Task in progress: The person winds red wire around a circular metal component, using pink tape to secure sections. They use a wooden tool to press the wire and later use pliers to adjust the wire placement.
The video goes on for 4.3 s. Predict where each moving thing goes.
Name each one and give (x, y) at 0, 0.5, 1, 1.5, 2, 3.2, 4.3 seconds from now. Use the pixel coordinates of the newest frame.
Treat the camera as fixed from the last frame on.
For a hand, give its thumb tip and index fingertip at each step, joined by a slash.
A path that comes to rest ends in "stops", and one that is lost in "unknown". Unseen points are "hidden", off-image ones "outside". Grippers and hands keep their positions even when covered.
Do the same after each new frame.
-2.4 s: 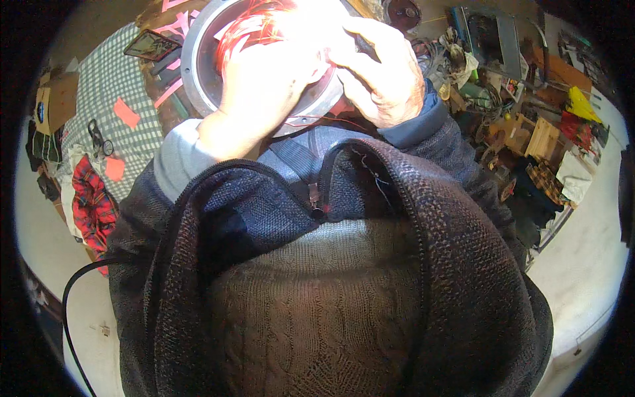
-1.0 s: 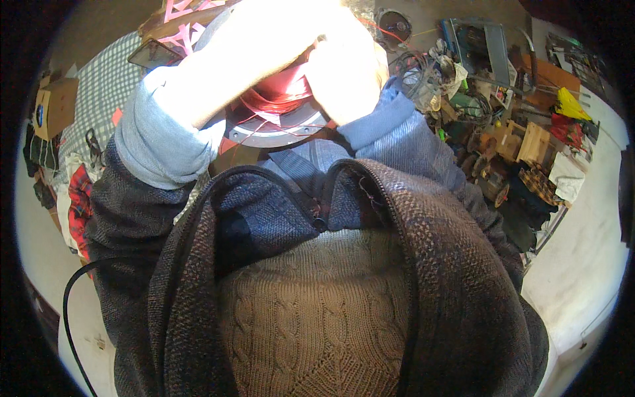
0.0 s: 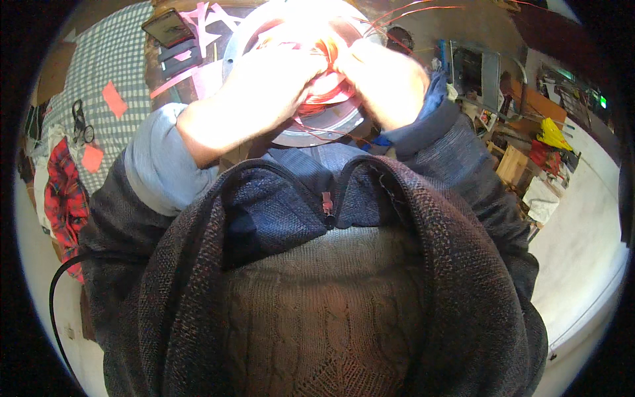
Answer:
metal motor stator with red wire coils: (303, 71) (301, 71) (295, 71) (294, 64) (288, 67) (291, 62) (310, 53)
left hand: (309, 80)/(319, 62) (320, 71)/(322, 55) (314, 79)/(313, 64) (303, 89)/(294, 85) (293, 96)/(293, 87) (297, 114)/(298, 88) (313, 99)/(302, 101)
right hand: (352, 77)/(341, 58) (342, 86)/(330, 72) (335, 77)/(329, 63) (329, 81)/(323, 73) (337, 94)/(328, 82) (339, 110)/(337, 98) (348, 85)/(343, 79)

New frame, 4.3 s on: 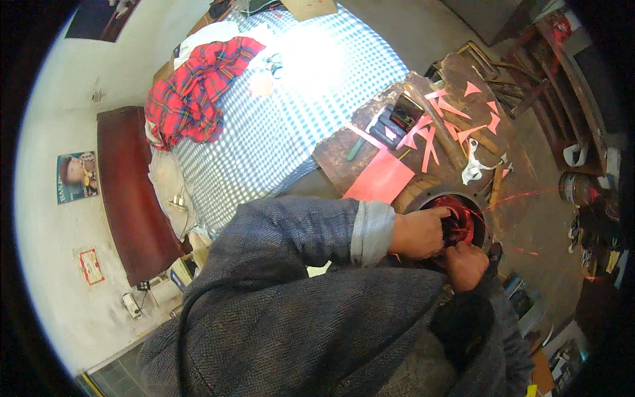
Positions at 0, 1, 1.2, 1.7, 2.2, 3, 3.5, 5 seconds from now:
metal motor stator with red wire coils: (451, 226) (448, 233) (447, 236) (446, 236) (446, 236) (442, 229) (436, 224) (445, 221)
left hand: (428, 251)/(421, 246) (421, 289)/(444, 260) (422, 290)/(451, 263) (422, 291)/(456, 262) (415, 288)/(441, 257) (426, 291)/(446, 254) (416, 279)/(437, 256) (389, 192)/(385, 170)
right hand: (449, 261)/(450, 255) (457, 262)/(467, 260) (457, 260)/(469, 260) (456, 262)/(462, 261) (461, 261)/(465, 260) (463, 264)/(458, 245) (459, 255)/(456, 245) (478, 279)/(485, 271)

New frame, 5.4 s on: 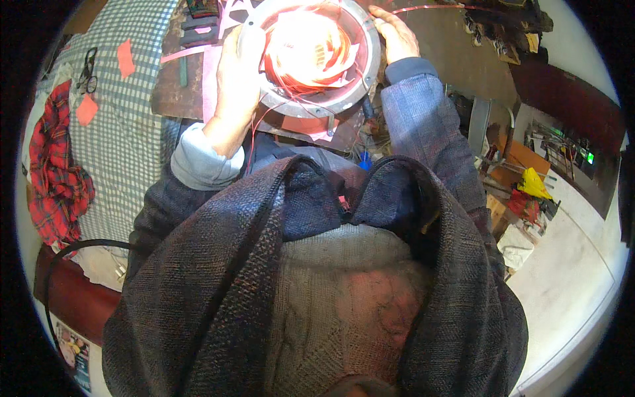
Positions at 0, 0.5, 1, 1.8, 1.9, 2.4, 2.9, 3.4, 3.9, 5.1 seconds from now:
metal motor stator with red wire coils: (313, 52) (314, 66) (280, 63) (308, 42) (308, 35) (310, 21) stops
left hand: (257, 36)/(254, 26) (269, 48)/(260, 30) (257, 37)/(251, 22) (297, 3)/outside (273, 4)/outside (235, 129)/(241, 110) (113, 140)/(122, 134) (136, 47)/(118, 31) outside (225, 117)/(219, 92)
right hand: (374, 19)/(367, 11) (337, 5)/(321, 5) (355, 15)/(341, 8) (385, 86)/(380, 75) (381, 117)/(372, 111) (393, 177)/(393, 174) (335, 173)/(341, 165) (320, 181)/(329, 170) (323, 161)/(334, 150) (327, 153)/(331, 145)

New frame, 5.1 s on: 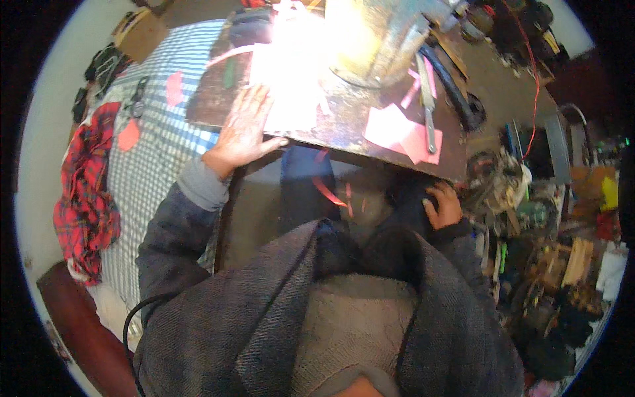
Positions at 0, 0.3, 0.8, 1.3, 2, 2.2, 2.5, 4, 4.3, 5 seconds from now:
steel knife: (427, 101) (427, 101) (427, 101) (427, 101) (427, 101) (427, 101) (427, 101) (427, 101) (438, 103) (433, 153)
wide pink paper sheet: (392, 131) (392, 131) (392, 131) (384, 128) (346, 123) (354, 131) (357, 133) (374, 115) (396, 132) (389, 129)
narrow pink paper rectangle: (421, 144) (421, 144) (421, 144) (421, 144) (421, 144) (421, 144) (421, 144) (413, 116) (417, 124) (417, 124)
left hand: (280, 137)/(272, 94) (280, 146)/(276, 102) (288, 147)/(280, 108) (377, 129)/(372, 115) (303, 136)/(302, 132) (312, 140)/(314, 142) (308, 132)/(318, 140) (337, 124)/(338, 114) (374, 168)/(388, 154) (378, 177)/(380, 167)
right hand: (426, 203)/(429, 190) (425, 188)/(427, 178) (436, 134)/(444, 119) (400, 144)/(407, 128) (395, 134)/(401, 118) (392, 138)/(387, 135) (401, 142)/(394, 143) (427, 140)/(422, 139) (434, 134)/(442, 121) (442, 196)/(437, 192)

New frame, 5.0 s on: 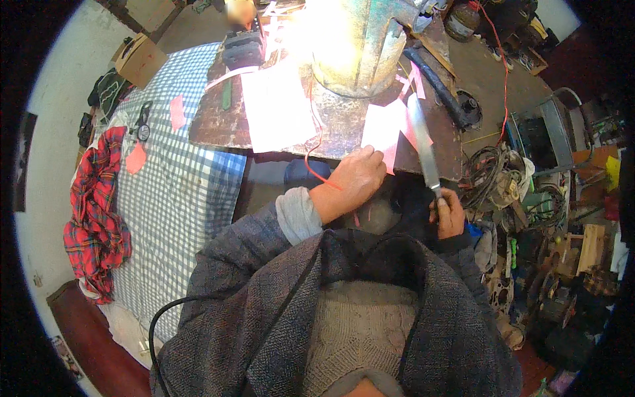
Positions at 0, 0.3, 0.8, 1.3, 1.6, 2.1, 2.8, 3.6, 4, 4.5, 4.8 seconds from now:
steel knife: (427, 154) (405, 171) (414, 175) (415, 178) (414, 177) (405, 173) (352, 230) (421, 105) stops
wide pink paper sheet: (381, 135) (381, 130) (380, 130) (380, 131) (380, 131) (381, 125) (382, 125) (382, 177) (418, 147) (388, 156) (389, 159)
left hand: (375, 182)/(376, 173) (378, 173)/(379, 167) (383, 157)/(384, 150) (370, 191)/(390, 154) (367, 195)/(389, 155) (371, 205)/(395, 155) (377, 188)/(391, 155) (363, 151)/(362, 146) (370, 143)/(361, 116) (367, 153)/(375, 149) (376, 166)/(382, 162)
right hand: (441, 196)/(437, 193) (424, 194)/(426, 194) (425, 193)/(426, 195) (425, 193)/(427, 193) (425, 192)/(428, 191) (408, 196)/(421, 193) (389, 239)/(389, 228) (397, 177)/(398, 163) (428, 164)/(420, 163) (445, 159)/(425, 164) (440, 168)/(434, 159)

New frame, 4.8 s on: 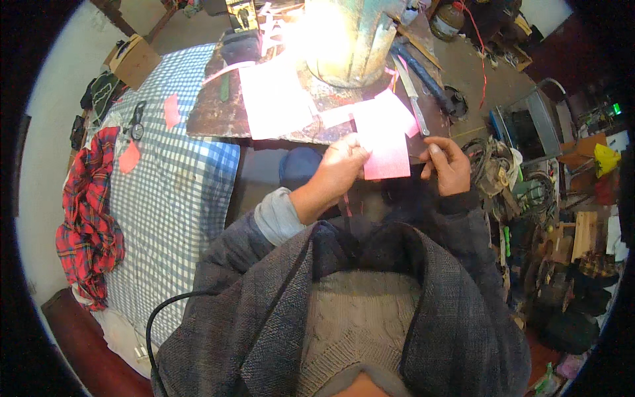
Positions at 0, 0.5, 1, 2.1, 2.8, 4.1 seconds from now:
wide pink paper sheet: (382, 141) (395, 158) (399, 173) (343, 171) stops
left hand: (370, 148)/(376, 145) (381, 163)/(390, 167) (386, 177)/(390, 166) (323, 179)/(332, 165) stops
right hand: (431, 148)/(425, 141) (416, 173)/(403, 154) (403, 174)/(402, 169) (422, 183)/(424, 183) stops

